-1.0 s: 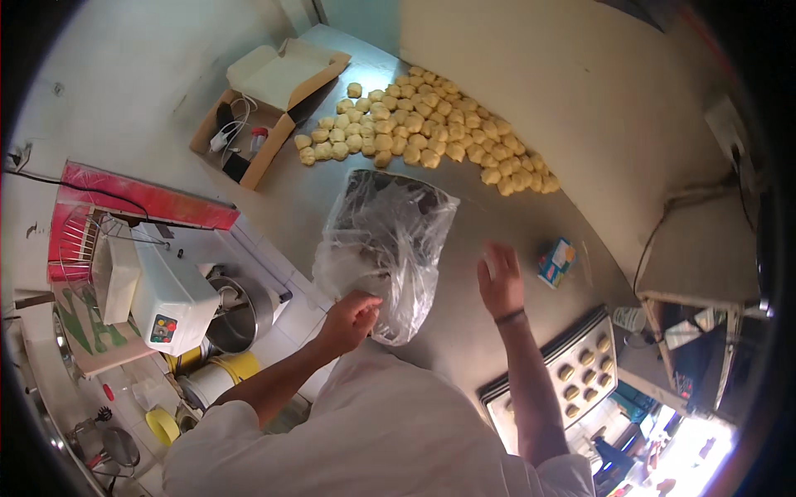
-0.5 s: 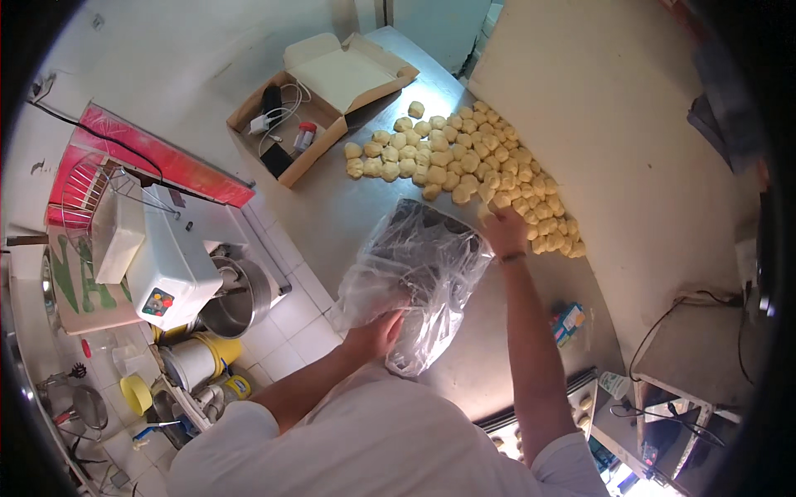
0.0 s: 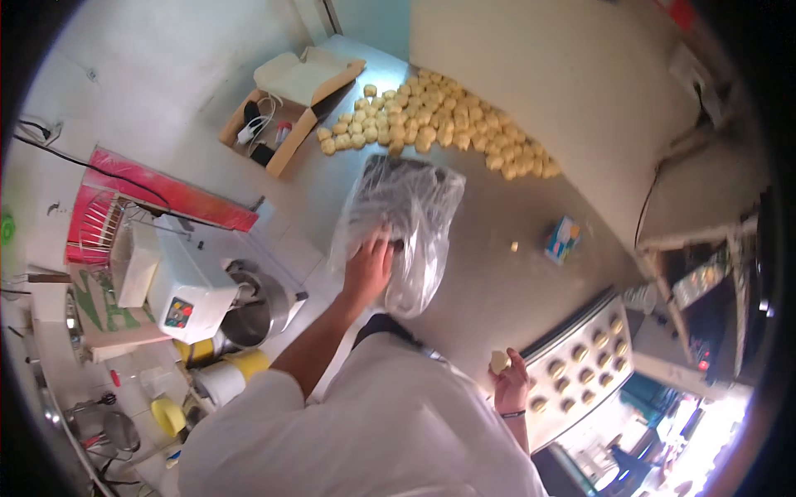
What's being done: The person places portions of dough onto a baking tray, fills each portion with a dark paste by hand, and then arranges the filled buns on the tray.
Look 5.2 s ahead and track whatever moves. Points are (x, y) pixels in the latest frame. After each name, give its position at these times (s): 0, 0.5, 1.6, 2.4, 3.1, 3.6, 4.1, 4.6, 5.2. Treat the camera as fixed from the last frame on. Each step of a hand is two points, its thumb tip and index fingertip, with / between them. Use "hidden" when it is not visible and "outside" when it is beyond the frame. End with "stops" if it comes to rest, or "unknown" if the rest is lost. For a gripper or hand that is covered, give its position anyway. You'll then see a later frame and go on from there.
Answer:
pale dough ball: (500, 362) (505, 392) (452, 313) (421, 306) (461, 333) (457, 330) (463, 337) (514, 399) (549, 425)
left hand: (391, 251)/(387, 228) (364, 246)/(368, 231) (379, 238)/(381, 233) (404, 307)/(413, 296) (462, 329)/(464, 324) (455, 325)/(468, 321) (454, 338)/(461, 336) (511, 391)/(511, 386) (528, 416)/(549, 399)
right hand: (507, 366)/(507, 352) (508, 395)/(510, 383) (457, 316)/(458, 304) (428, 309)/(427, 295) (458, 340)/(468, 325) (457, 337)/(461, 330) (454, 341)/(462, 330) (512, 399)/(524, 387) (548, 415)/(565, 407)

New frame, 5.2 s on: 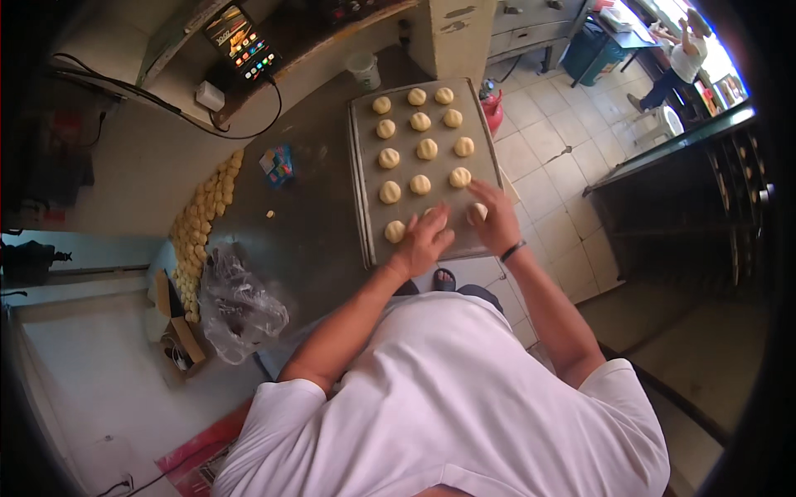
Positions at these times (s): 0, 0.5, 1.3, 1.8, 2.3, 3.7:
pale dough ball: (478, 212) (479, 217) (479, 217) (479, 217) (479, 217) (562, 267)
metal baking tray with buns: (425, 171) (425, 171) (425, 171) (425, 171) (425, 171) (544, 203)
left hand: (450, 238)/(443, 205) (434, 190)/(424, 161) (443, 154)/(433, 128) (403, 121)/(386, 102) (401, 144)/(388, 121) (446, 238)/(456, 232)
right hand: (467, 210)/(470, 184) (467, 186)/(473, 160) (448, 140)/(448, 119) (437, 119)/(433, 99) (433, 100)/(429, 83) (594, 306)/(582, 284)

